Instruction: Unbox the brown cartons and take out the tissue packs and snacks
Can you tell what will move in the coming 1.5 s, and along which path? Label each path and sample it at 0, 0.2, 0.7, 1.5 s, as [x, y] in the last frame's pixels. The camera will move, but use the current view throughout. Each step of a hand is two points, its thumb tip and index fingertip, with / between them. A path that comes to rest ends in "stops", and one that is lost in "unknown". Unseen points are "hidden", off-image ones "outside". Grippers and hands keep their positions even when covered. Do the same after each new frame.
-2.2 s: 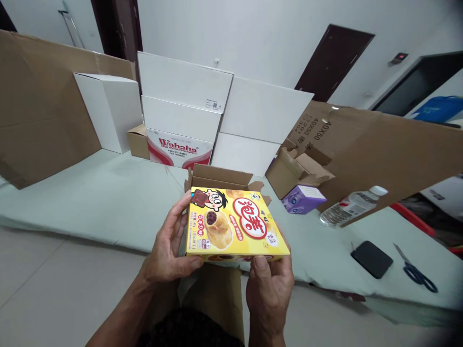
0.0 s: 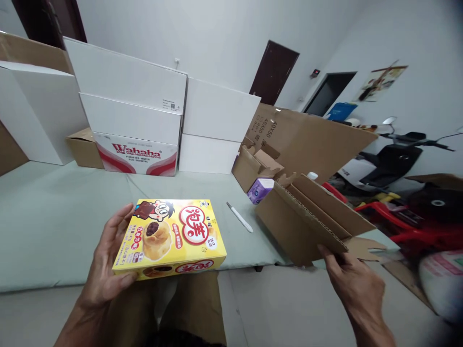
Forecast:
yellow snack box: [171, 238] [177, 238] [191, 234] [193, 225]
brown cardboard carton: [304, 220] [304, 215] [287, 196] [253, 165]
purple tissue pack: [260, 190] [260, 190] [256, 180] [238, 157]
left hand: [140, 265]/[131, 205] [150, 267]/[138, 207] [169, 254]/[154, 206] [176, 238]/[160, 204]
right hand: [320, 244]/[324, 257] [314, 237]/[316, 248] [291, 213]/[292, 217] [254, 179]/[264, 168]

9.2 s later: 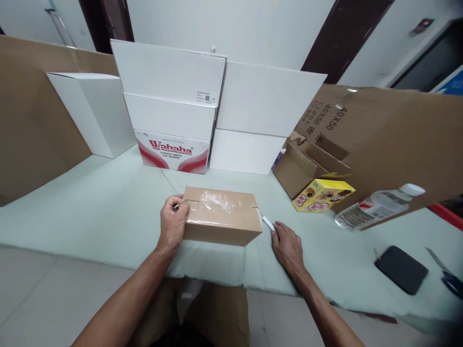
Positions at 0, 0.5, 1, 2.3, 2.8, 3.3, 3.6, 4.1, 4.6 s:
white utility knife: [268, 223] [290, 204] [228, 201] [216, 202] [208, 201] [213, 201] [223, 202] [251, 206] [285, 218]
left hand: [185, 202]/[181, 207] [186, 202]/[183, 206] [186, 203]/[183, 203] [187, 210]/[196, 194] [187, 211]/[195, 194] [187, 211]/[194, 195] stops
right hand: [274, 230]/[270, 226] [288, 214]/[284, 218] [237, 207]/[231, 208] [226, 205]/[224, 211] [216, 202]/[218, 205] [224, 202]/[227, 205] [239, 200]/[238, 206] [270, 203]/[265, 210] [296, 221]/[289, 218]

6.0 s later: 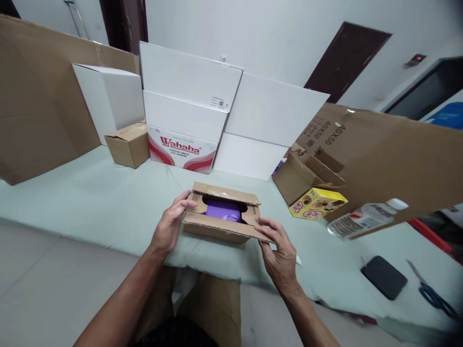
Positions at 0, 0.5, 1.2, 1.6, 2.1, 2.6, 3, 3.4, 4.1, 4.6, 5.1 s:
purple tissue pack: [223, 212] [223, 212] [223, 212] [223, 212] [223, 212] [223, 212] [219, 210] [213, 207] [209, 202] [212, 200] [230, 193]
left hand: [185, 211]/[195, 208] [196, 223]/[202, 214] [195, 225]/[204, 216] [205, 217]/[214, 218] [196, 216]/[185, 190] [198, 217]/[183, 194] [197, 218]/[186, 193] [199, 217]/[187, 193] [198, 217]/[187, 193] [203, 218]/[196, 194] [209, 215]/[198, 211]
right hand: [262, 235]/[253, 229] [271, 233]/[258, 228] [229, 209]/[231, 192] [231, 207]/[235, 207] [266, 210]/[262, 208] [254, 210]/[251, 212] [245, 212]/[244, 213] [227, 203]/[232, 205] [214, 203]/[225, 194] [212, 203]/[225, 192] [239, 186]/[248, 183]

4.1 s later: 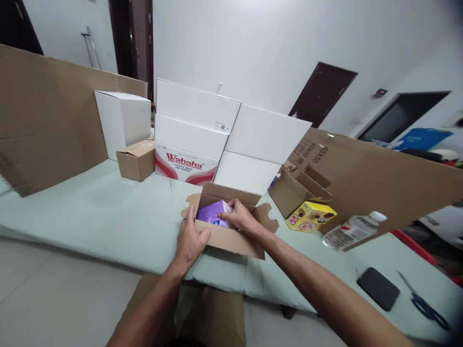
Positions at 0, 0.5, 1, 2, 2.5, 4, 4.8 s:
brown cardboard carton: [229, 224] [230, 223] [228, 221] [234, 202] stops
purple tissue pack: [215, 214] [217, 212] [235, 206] [260, 231] [266, 239] [250, 243] [200, 229]
left hand: [203, 229]/[192, 205] [208, 229]/[201, 206] [214, 227]/[203, 223] [231, 242]/[217, 211] [231, 256]/[223, 224] [225, 269]/[209, 218] [184, 248]/[175, 206]
right hand: [218, 215]/[227, 207] [216, 216]/[227, 205] [241, 199]/[248, 197] [260, 253]/[261, 241] [268, 258]/[268, 246] [256, 269]/[267, 246] [273, 252]/[269, 244]

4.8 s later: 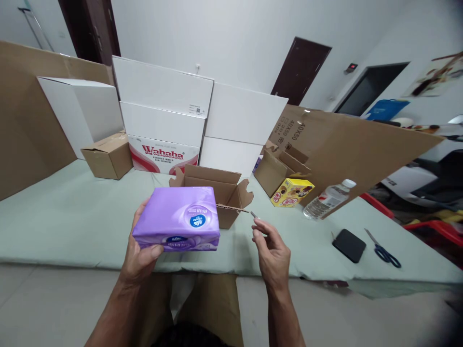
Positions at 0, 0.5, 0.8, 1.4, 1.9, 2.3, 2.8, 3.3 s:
yellow snack box: [292, 193] [292, 193] [292, 193] [292, 193] [292, 193] [292, 193] [287, 184] [274, 172]
brown cardboard carton: [274, 173] [274, 173] [274, 173] [274, 173] [274, 173] [274, 173] [274, 173] [275, 159]
brown cardboard carton: [211, 191] [212, 192] [210, 192] [266, 200] [334, 220] [328, 216] [318, 207] [299, 188]
purple tissue pack: [179, 219] [175, 221] [169, 222] [183, 229] [209, 234] [208, 233] [214, 231] [218, 231]
left hand: [161, 241]/[152, 199] [158, 242]/[149, 200] [152, 245]/[144, 202] [169, 245]/[160, 205] [195, 245]/[186, 208] [198, 243]/[186, 209] [204, 240]/[192, 209] [208, 238]/[196, 210]
right hand: [256, 229]/[253, 222] [235, 207]/[232, 204] [232, 202]/[230, 204] [289, 215]/[291, 230] [349, 243]/[342, 250] [343, 235]/[340, 244] [331, 223]/[328, 232] [300, 198]/[298, 203]

